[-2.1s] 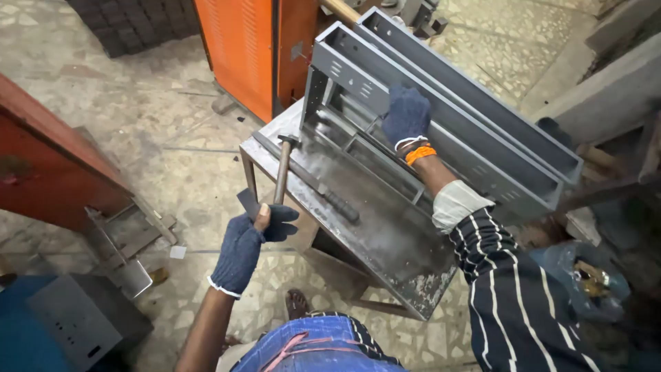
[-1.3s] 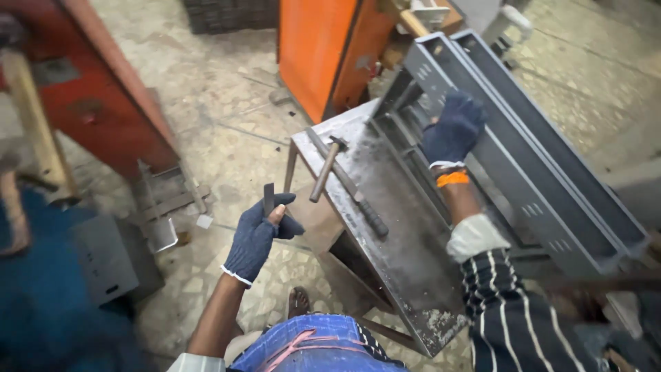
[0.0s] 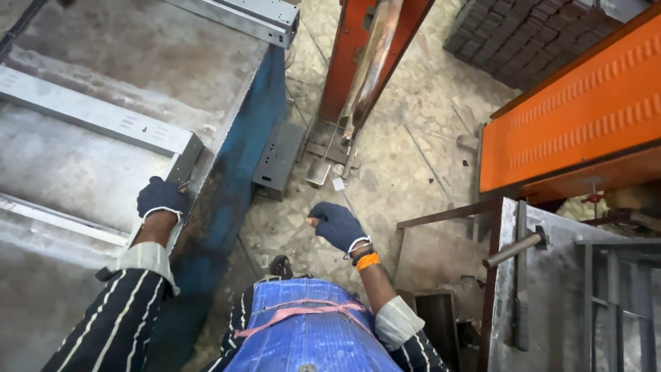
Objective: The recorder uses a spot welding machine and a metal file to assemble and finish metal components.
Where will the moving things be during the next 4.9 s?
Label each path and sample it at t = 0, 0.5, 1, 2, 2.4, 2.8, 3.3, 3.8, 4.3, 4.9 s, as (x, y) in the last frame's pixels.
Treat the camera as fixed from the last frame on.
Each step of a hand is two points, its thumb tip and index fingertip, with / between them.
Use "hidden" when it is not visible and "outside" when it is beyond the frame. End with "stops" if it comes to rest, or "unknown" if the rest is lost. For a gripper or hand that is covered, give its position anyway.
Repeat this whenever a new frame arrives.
small flat metal strip: (184, 186) (266, 174) (430, 213) (343, 204) (346, 208) (295, 167) hidden hidden hidden (291, 138)
grey sheet-metal frame: (83, 160) (140, 166) (311, 224) (383, 219) (361, 207) (353, 199) (355, 201) (353, 193) (353, 190) (343, 189)
left hand: (181, 190)/(161, 187) (269, 181)/(258, 184) (427, 222)/(417, 225) (352, 210)/(360, 230) (348, 210)/(354, 235) (301, 171)/(311, 181) (324, 173)/(330, 119) (327, 163)/(326, 121) (327, 164)/(323, 129) (287, 139)/(298, 115)
right hand: (309, 221)/(313, 218) (321, 211)/(320, 207) (418, 212)/(399, 199) (377, 181)/(358, 170) (366, 180)/(397, 142) (338, 211)/(369, 154) (341, 210)/(373, 149) (341, 198)/(369, 144) stops

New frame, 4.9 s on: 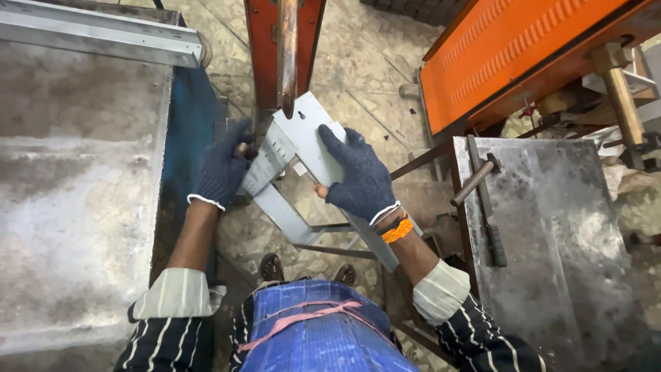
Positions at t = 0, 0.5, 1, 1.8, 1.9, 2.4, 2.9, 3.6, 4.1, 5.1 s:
small flat metal strip: (246, 146) (261, 134) (263, 125) (269, 123) (271, 120) (272, 119) (272, 117) (274, 118) hidden hidden
left hand: (241, 148)/(245, 121) (259, 143)/(260, 134) (265, 125)/(265, 114) (276, 123)/(280, 110) (276, 121)/(280, 108) (274, 122)/(276, 106) (279, 113)/(276, 93) (274, 123)/(277, 105) (282, 111)/(285, 92) (293, 152)/(285, 98)

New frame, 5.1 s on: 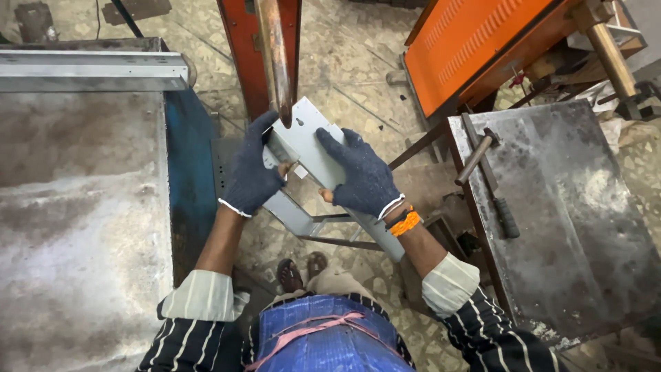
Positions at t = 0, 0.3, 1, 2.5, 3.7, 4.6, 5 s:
grey sheet-metal frame: (328, 184) (331, 187) (344, 186) (359, 205) (358, 204) stops
left hand: (291, 164)/(275, 114) (312, 158)/(271, 118) (305, 152)/(271, 124) (318, 165)/(288, 145) (318, 160)/(287, 147) (319, 159)/(287, 140) (317, 156)/(284, 139)
right hand: (323, 194)/(321, 131) (321, 198)/(319, 133) (332, 197)/(328, 133) (344, 214)/(341, 149) (340, 212)/(325, 151) (333, 201)/(326, 143) (332, 204)/(323, 142)

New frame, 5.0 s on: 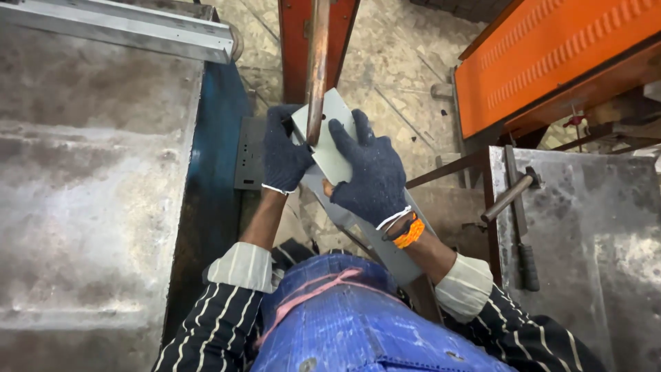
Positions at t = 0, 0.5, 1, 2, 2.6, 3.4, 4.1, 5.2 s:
grey sheet-metal frame: (356, 189) (359, 185) (364, 186) (378, 165) (360, 185) (384, 207) (398, 222) (288, 195)
left hand: (327, 138)/(298, 113) (327, 152)/(296, 118) (326, 153)/(294, 124) (338, 157)/(299, 127) (339, 153)/(312, 113) (344, 178)/(342, 143) (307, 171)/(310, 174) (312, 162)/(300, 154)
right hand: (329, 187)/(332, 122) (337, 187)/(332, 125) (337, 190)/(330, 128) (361, 178)/(342, 121) (349, 187)/(349, 125) (366, 208)/(408, 145) (399, 248)/(470, 177) (448, 179)/(488, 143)

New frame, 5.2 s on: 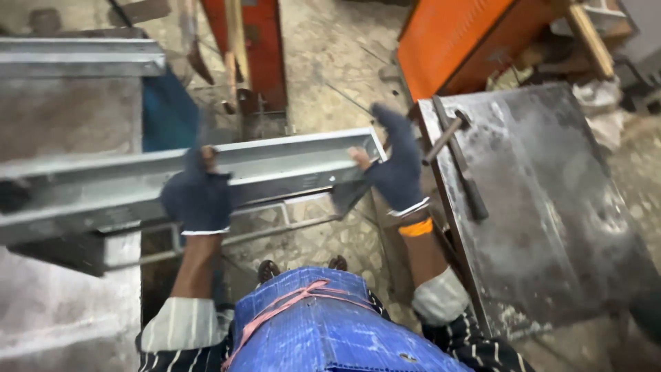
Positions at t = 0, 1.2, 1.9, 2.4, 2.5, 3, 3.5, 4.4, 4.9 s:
small flat metal strip: (205, 132) (140, 148) (182, 153) (176, 119) (173, 108) (173, 78) (183, 77) (216, 175) (281, 129)
grey sheet-metal frame: (196, 196) (247, 214) (173, 257) (196, 214) (194, 205) (188, 164) (198, 172) (208, 209) (212, 205)
left hand: (225, 162)/(211, 156) (123, 164)/(136, 175) (174, 163)/(181, 181) (166, 130)/(181, 146) (163, 119)/(179, 136) (163, 85)/(176, 101) (174, 88)/(181, 110) (207, 184)/(212, 178) (213, 151)/(203, 120)
right hand: (351, 150)/(377, 108) (304, 220)/(311, 200) (244, 204)/(242, 178) (238, 148)/(255, 123) (236, 137)/(250, 113) (210, 154)/(232, 85) (224, 153)/(244, 84) (229, 191)/(238, 165) (286, 139)/(284, 125)

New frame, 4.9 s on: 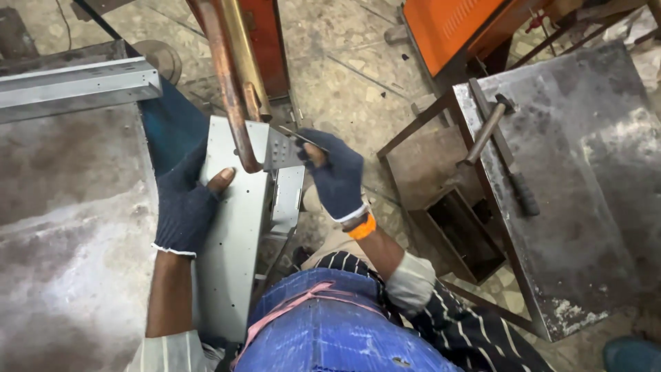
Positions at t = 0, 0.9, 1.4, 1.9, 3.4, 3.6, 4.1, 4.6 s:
small flat metal strip: (299, 137) (259, 122) hidden hidden hidden hidden hidden hidden
grey sheet-metal frame: (240, 227) (237, 229) (236, 224) (235, 227) (239, 241) stops
left hand: (232, 172)/(217, 139) (232, 170)/(216, 142) (229, 160)/(216, 134) (225, 165)/(215, 141) (228, 180)/(215, 158) stops
right hand: (306, 148)/(303, 133) (270, 124)/(253, 119) (278, 132)/(257, 113) (274, 135)/(260, 117) (254, 182)/(262, 132) (254, 176)/(263, 131) (251, 179)/(261, 130) (255, 185)/(265, 136)

